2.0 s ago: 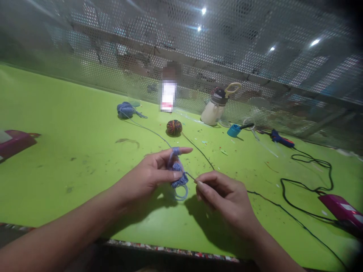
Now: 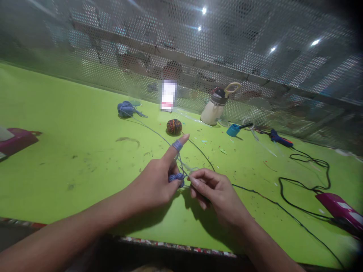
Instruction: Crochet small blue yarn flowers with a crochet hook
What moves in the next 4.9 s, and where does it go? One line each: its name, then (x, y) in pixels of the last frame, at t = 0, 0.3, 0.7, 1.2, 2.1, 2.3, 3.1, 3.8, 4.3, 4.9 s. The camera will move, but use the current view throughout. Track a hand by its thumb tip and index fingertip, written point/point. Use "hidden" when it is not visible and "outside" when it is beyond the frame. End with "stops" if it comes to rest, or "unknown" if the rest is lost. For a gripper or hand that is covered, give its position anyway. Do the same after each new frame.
blue crocheted yarn flower: (177, 179) (181, 175) (183, 179) (174, 174) (171, 172) (175, 176) (176, 181) (180, 184) (182, 182) (184, 180)
green-handled crochet hook: (190, 180) (198, 181) (204, 178) (206, 183) (205, 185) (197, 182) (191, 180) (191, 179) (195, 178) (201, 176)
left hand: (184, 179)/(184, 138) (190, 177)/(182, 133) (189, 179)/(176, 138) (182, 172)/(173, 134) (179, 169)/(177, 137) (183, 176)/(188, 148) (181, 181)/(187, 141) (187, 182)/(183, 138) (186, 184)/(201, 156) (188, 172)/(186, 142)
right hand: (189, 179)/(189, 184) (196, 172)/(194, 178) (199, 180)/(196, 178) (202, 184)/(196, 182) (202, 186)/(197, 187) (196, 185)/(195, 189) (191, 180)/(182, 172) (189, 180)/(183, 172) (195, 174)/(189, 166) (199, 179)/(192, 171)

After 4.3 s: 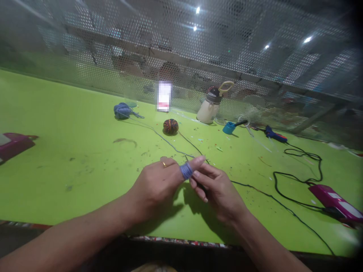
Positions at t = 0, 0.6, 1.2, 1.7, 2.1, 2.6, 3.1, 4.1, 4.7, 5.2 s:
blue crocheted yarn flower: (178, 179) (180, 177) (182, 179) (182, 182) (182, 183) (184, 182) (183, 185) (182, 190) (176, 175) (176, 179)
green-handled crochet hook: (191, 175) (196, 173) (205, 180) (204, 180) (208, 186) (191, 182) (190, 180) (192, 182) (202, 156) (205, 156)
left hand: (183, 181)/(195, 153) (183, 169)/(182, 141) (184, 172)/(187, 145) (184, 174)/(188, 146) (184, 176)/(190, 149) (187, 177)/(191, 147) (186, 178)/(190, 147) (188, 175)/(191, 150) (179, 162)/(178, 135) (179, 162)/(177, 135)
right hand: (191, 171)/(185, 163) (194, 175)/(188, 168) (200, 184)/(189, 174) (203, 184)/(188, 175) (208, 187)/(190, 181) (222, 197)/(195, 188) (220, 192)/(195, 185) (206, 186)/(186, 183) (202, 179)/(195, 178) (182, 175)/(181, 182)

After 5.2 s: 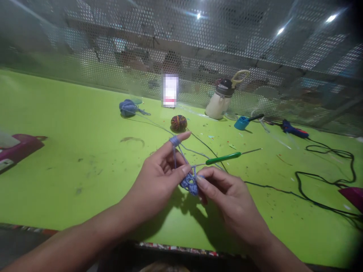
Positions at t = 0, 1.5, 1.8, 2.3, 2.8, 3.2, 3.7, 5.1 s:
blue crocheted yarn flower: (190, 184) (198, 180) (194, 177) (195, 179) (196, 187) (196, 189) (194, 187) (196, 185)
green-handled crochet hook: (223, 158) (209, 172) (218, 173) (226, 177) (203, 182) (202, 184) (201, 182) (201, 181)
left hand: (194, 165)/(189, 133) (203, 182)/(192, 137) (196, 178)/(189, 140) (200, 182)/(195, 145) (201, 188)/(200, 150) (202, 188)/(201, 152) (200, 185)/(200, 152) (199, 182)/(200, 154)
right hand: (197, 180)/(196, 187) (214, 177)/(196, 170) (213, 176)/(198, 166) (219, 178)/(201, 171) (230, 186)/(205, 185) (231, 188)/(203, 189) (230, 189)/(200, 187) (232, 190)/(203, 189)

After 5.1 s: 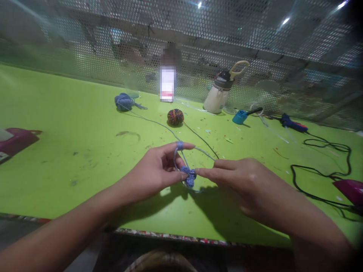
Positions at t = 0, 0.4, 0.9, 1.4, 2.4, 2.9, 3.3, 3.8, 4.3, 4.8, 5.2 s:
blue crocheted yarn flower: (189, 177) (184, 162) (186, 162) (186, 169) (186, 176) (185, 176) (186, 177) (188, 176) (187, 177) (186, 172) (187, 168)
green-handled crochet hook: (195, 173) (209, 171) (211, 170) (193, 166) (195, 172) (194, 172) (193, 174) (210, 176) (204, 176) (199, 171) (193, 162)
left hand: (192, 174)/(194, 147) (181, 164)/(193, 144) (190, 160)/(181, 131) (190, 162)/(190, 141) (189, 168)/(196, 149) (192, 173)/(195, 145) (192, 172)/(198, 148) (194, 175)/(200, 158) (194, 177)/(198, 148) (190, 170)/(197, 147) (191, 166)/(196, 148)
right hand: (225, 181)/(197, 180) (200, 170)/(185, 163) (200, 169)/(189, 160) (228, 180)/(196, 167) (230, 184)/(197, 174) (228, 188)/(198, 174) (224, 189)/(195, 178) (212, 180)/(195, 170) (204, 179)/(191, 175) (194, 171)/(192, 171) (193, 164)/(191, 163)

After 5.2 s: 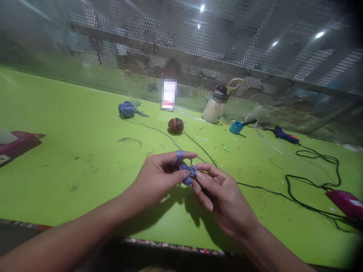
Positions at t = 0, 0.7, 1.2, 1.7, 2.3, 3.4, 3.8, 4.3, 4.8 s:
blue crocheted yarn flower: (188, 175) (188, 177) (188, 180) (187, 183) (185, 179) (188, 186) (188, 186) stops
green-handled crochet hook: (194, 169) (196, 172) (192, 172) (195, 177) (195, 179) (198, 182) (201, 188) (201, 187) (214, 193)
left hand: (192, 173)/(197, 156) (195, 175)/(200, 163) (196, 177)/(195, 152) (195, 182)/(201, 164) (196, 179)/(198, 164) (198, 185)/(183, 141) (199, 185)/(197, 154) (197, 187)/(189, 147) (198, 186)/(191, 148)
right hand: (194, 172)/(192, 170) (195, 176)/(192, 174) (193, 179)/(190, 176) (196, 183)/(190, 173) (195, 182)/(188, 178) (200, 189)/(196, 177) (201, 188)/(194, 178) (201, 191)/(194, 181) (208, 193)/(201, 189)

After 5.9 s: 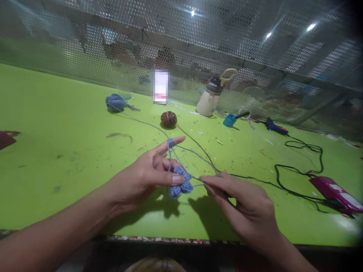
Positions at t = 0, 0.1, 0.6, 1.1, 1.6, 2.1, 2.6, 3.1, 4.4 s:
green-handled crochet hook: (211, 187) (211, 187) (198, 189) (195, 180) (199, 179) (196, 183) (197, 174) (209, 184) (194, 175)
left hand: (187, 183)/(182, 139) (187, 183)/(183, 139) (189, 179)/(188, 146) (190, 180)/(189, 147) (190, 183)/(187, 143) (177, 174)/(196, 150) (188, 175)/(189, 151) (189, 180)/(195, 159) (181, 173)/(194, 164)
right hand: (210, 190)/(198, 184) (211, 190)/(200, 185) (198, 187)/(193, 190) (196, 183)/(188, 168) (198, 183)/(187, 174) (189, 172)/(184, 164) (199, 180)/(192, 169) (208, 188)/(195, 180) (205, 184)/(185, 174)

